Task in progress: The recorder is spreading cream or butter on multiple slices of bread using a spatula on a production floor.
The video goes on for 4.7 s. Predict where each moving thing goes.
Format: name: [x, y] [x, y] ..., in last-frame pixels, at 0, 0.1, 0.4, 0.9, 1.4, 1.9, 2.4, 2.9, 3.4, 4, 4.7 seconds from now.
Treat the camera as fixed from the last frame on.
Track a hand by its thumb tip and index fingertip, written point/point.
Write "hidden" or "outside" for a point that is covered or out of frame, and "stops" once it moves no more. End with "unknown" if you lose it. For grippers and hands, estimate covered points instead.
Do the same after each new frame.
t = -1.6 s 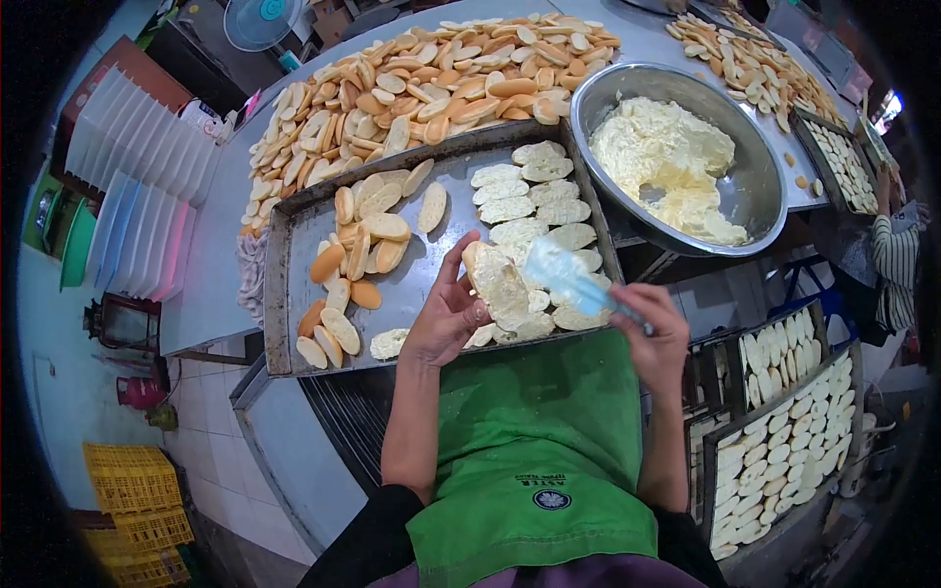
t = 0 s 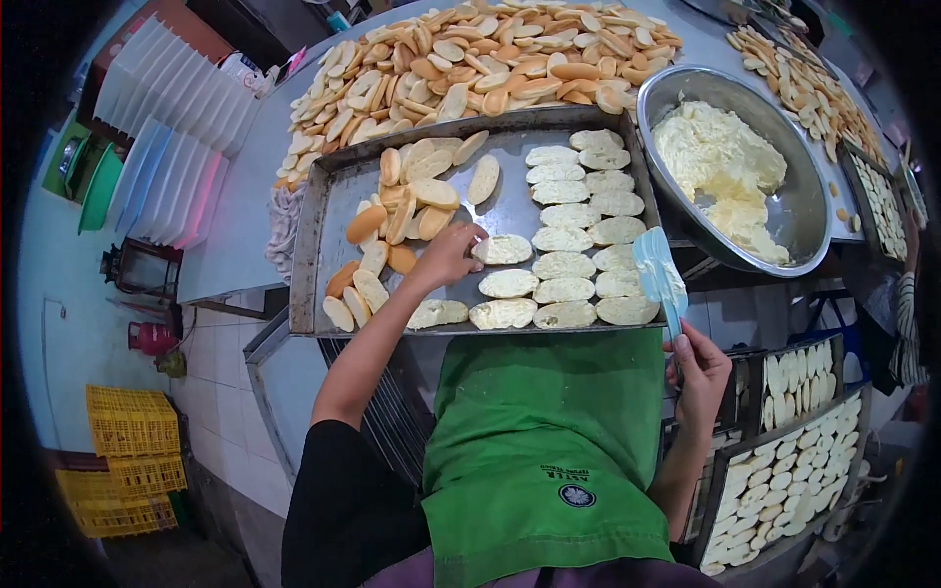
light blue spatula: [665, 282] [670, 285] [715, 267] [724, 188] [754, 205] [588, 301] [620, 314] [613, 264] [600, 335] [605, 312] [668, 304]
oval bread slice: [434, 193] [434, 193] [444, 192] [377, 178] [431, 260] [555, 277] [534, 263] [587, 343] [539, 264] [540, 260] [508, 224]
left hand: [477, 266]/[482, 237] [481, 269]/[489, 242] [440, 196]/[453, 172] [380, 177]/[374, 167] [394, 269]/[420, 240] [530, 286]/[539, 233] [512, 272]/[506, 222] [560, 353]/[583, 281] [516, 287]/[486, 210] [520, 277]/[505, 211] [497, 209]/[516, 204]
right hand: [681, 337]/[680, 320] [686, 338]/[684, 322] [727, 328]/[731, 308] [755, 195]/[753, 194] [787, 218]/[780, 214] [636, 326]/[634, 305] [663, 334]/[666, 314] [663, 302]/[663, 285] [639, 358]/[637, 345] [640, 339]/[634, 331] [683, 343]/[680, 336]

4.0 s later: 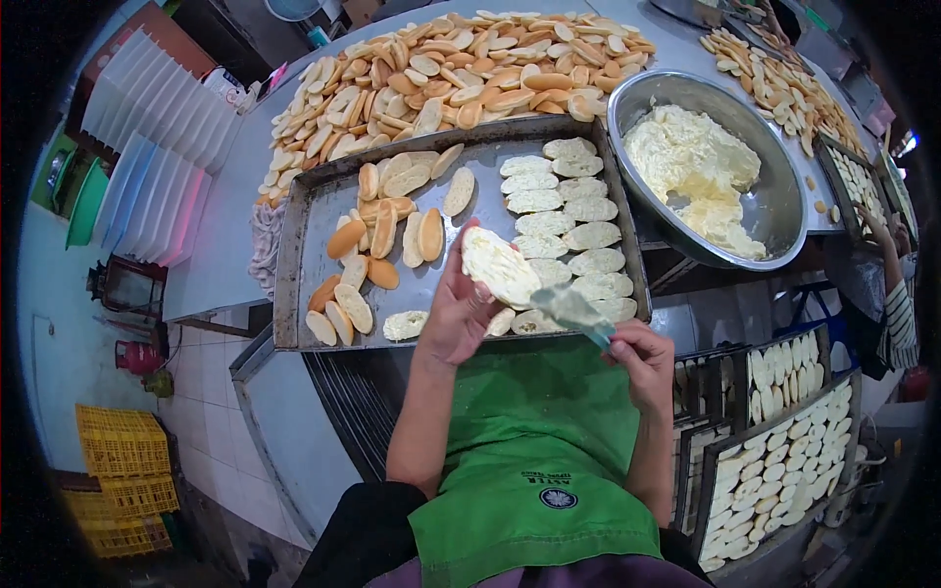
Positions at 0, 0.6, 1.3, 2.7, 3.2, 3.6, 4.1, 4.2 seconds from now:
light blue spatula: [579, 318] [642, 305] [650, 294] [595, 275] [528, 288] [575, 283] [539, 317] [560, 314]
oval bread slice: [500, 268] [479, 238] stops
oval bread slice: [431, 235] [431, 235] [431, 223] [429, 231] [473, 289] [474, 287] [464, 268] [466, 261]
left hand: [491, 287]/[476, 224] [471, 223]/[489, 217] [448, 242]/[426, 215] [435, 250]/[427, 222] [469, 295]/[481, 255] [479, 309]/[477, 239] [476, 298]/[464, 230] [464, 282]/[455, 225]
right hand: [616, 341]/[609, 334] [660, 343]/[656, 336] [663, 338]/[658, 328] [618, 318]/[612, 307] [566, 325]/[564, 305] [624, 317]/[621, 299] [592, 338]/[587, 319] [614, 331]/[610, 315]

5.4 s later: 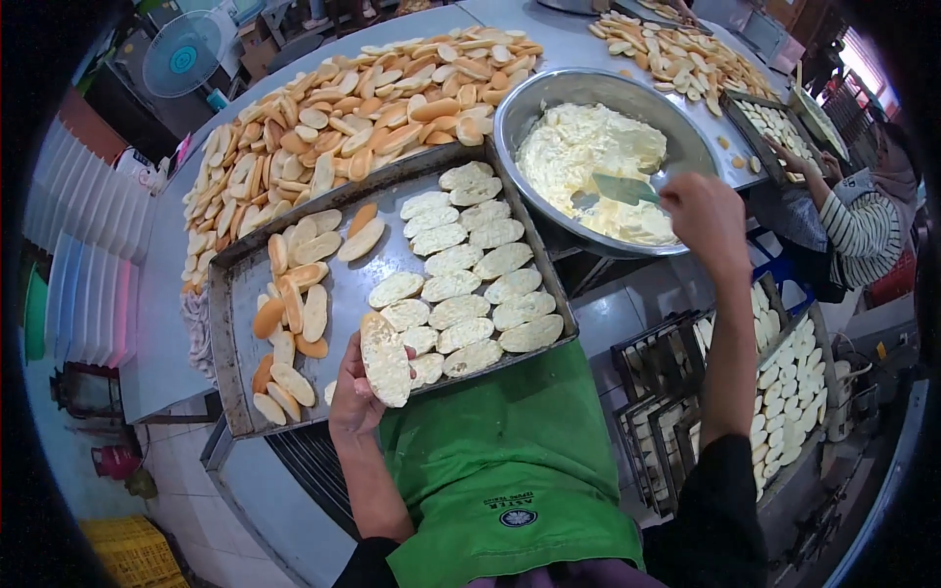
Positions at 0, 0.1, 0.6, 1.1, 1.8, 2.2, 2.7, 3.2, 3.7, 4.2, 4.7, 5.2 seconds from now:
light blue spatula: [629, 191] [615, 194] [615, 199] [500, 314] [501, 337] [488, 301] [577, 270] [604, 266] [608, 263] [604, 265] [551, 284] [484, 331]
oval bread slice: [384, 359] [390, 359] [395, 355] [441, 334] [432, 348] [487, 403] [351, 247] [389, 191] [412, 184] stops
oval bread slice: [362, 240] [362, 240] [362, 240] [362, 240] [362, 240] [362, 240] [362, 240] [362, 240] [362, 240] [356, 244] [352, 270] [433, 336]
left hand: [360, 390]/[379, 325] [361, 387]/[384, 325] [368, 382]/[395, 321] [429, 351]/[441, 294] [431, 347]/[421, 291] [470, 422]/[493, 339] [362, 248]/[341, 227] [398, 204]/[368, 194] [392, 200]/[379, 195] [363, 258]/[353, 229] [351, 275]/[339, 254] [419, 333]/[421, 293]
right hand: [674, 201]/[673, 197] [653, 181]/[650, 178] [654, 194]/[650, 190] [556, 341]/[551, 323] [553, 348]/[553, 333] [546, 314]/[546, 303] [587, 316]/[590, 300] [606, 316]/[610, 298] [608, 315]/[613, 297] [605, 315]/[608, 299] [578, 325]/[570, 315] [534, 358]/[525, 351]

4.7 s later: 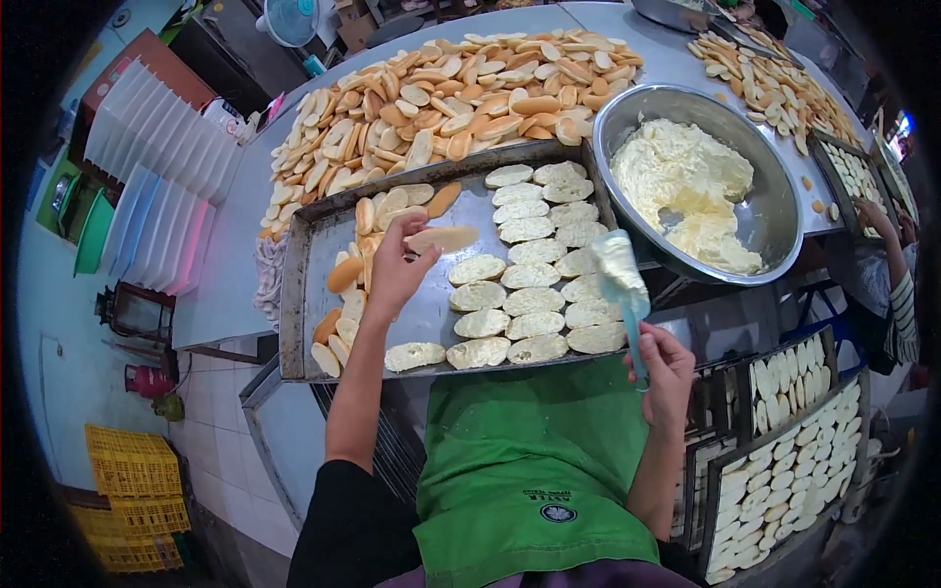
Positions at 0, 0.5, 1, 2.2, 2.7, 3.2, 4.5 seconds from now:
light blue spatula: [625, 291] [554, 323] [556, 334] [610, 295] [640, 298] [654, 294] [679, 248]
oval bread slice: [441, 240] [500, 324] [475, 334] [511, 339] [463, 248] [479, 244] [479, 244]
oval bread slice: [443, 200] [443, 200] [443, 200] [443, 200] [443, 200] [448, 190] [467, 264]
left hand: [436, 247]/[427, 225] [494, 312]/[501, 275] [475, 335]/[492, 278] [493, 343]/[509, 294] [461, 235]/[475, 230] [454, 198]/[459, 193] [456, 289]/[462, 257]
right hand: [644, 336]/[637, 325] [596, 359]/[589, 351] [607, 353]/[606, 337] [633, 335]/[637, 321] [656, 339]/[659, 323] [676, 334]/[678, 318] [717, 262]/[709, 262]

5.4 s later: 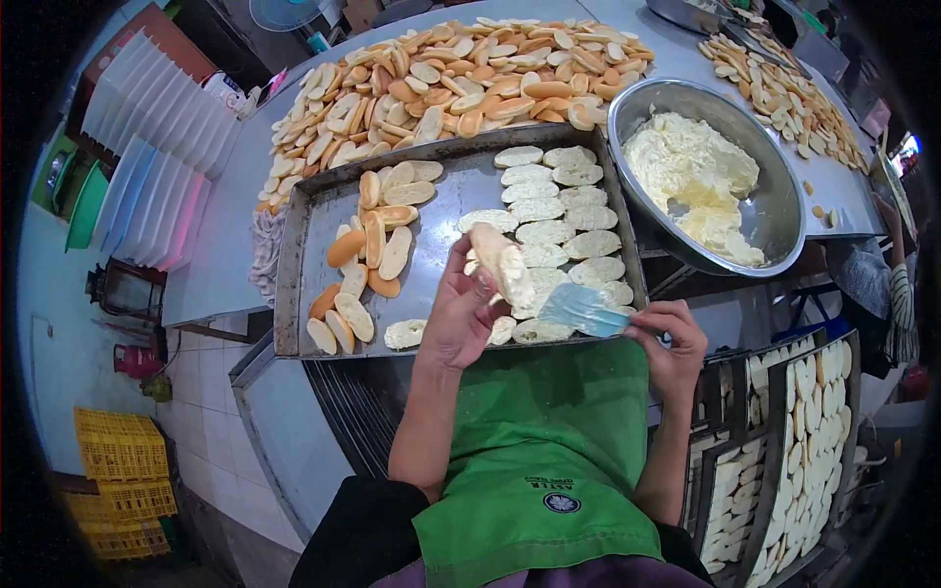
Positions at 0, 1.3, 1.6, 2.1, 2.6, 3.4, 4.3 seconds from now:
light blue spatula: [591, 312] [578, 311] [576, 289] [631, 281] [614, 281] [586, 281] [544, 293]
oval bread slice: [503, 266] [504, 270] [467, 245] [465, 198] [480, 202] stops
oval bread slice: [409, 194] [409, 194] [409, 194] [409, 194] [409, 194] [427, 206] [532, 302]
left hand: [489, 274]/[482, 232] [495, 283]/[483, 237] [465, 259]/[426, 229] [455, 206]/[443, 184] [455, 215]/[458, 198] [427, 206]/[424, 196] [510, 309]/[514, 270]
right hand: [627, 332]/[631, 318] [611, 335]/[606, 330] [613, 328]/[612, 322] [650, 325]/[647, 319] unknown

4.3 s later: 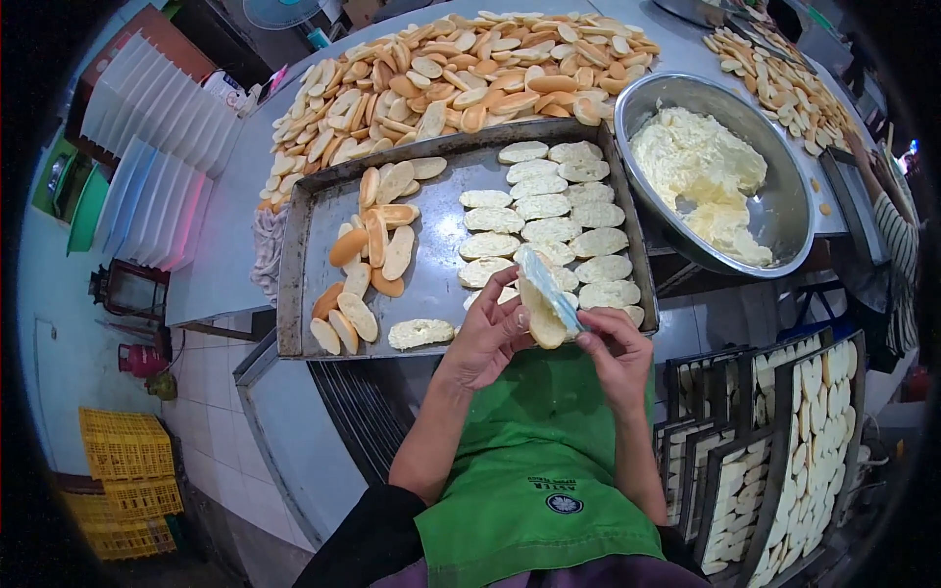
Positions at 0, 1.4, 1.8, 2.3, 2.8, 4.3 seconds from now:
light blue spatula: [551, 294] [604, 278] [608, 281] [543, 300] [560, 320] [746, 240]
oval bread slice: [540, 306] [550, 328] [544, 315] [524, 294] [470, 266] [486, 178]
left hand: [517, 311]/[521, 270] [535, 344]/[547, 282] [522, 336]/[531, 271] [513, 322]/[498, 259] [470, 293]/[456, 243] [420, 196]/[408, 189]
right hand: [580, 337]/[584, 317] [643, 321]/[645, 308] [647, 323]/[644, 309] [592, 338]/[593, 321] [609, 346]/[607, 332] [774, 296]/[777, 276]

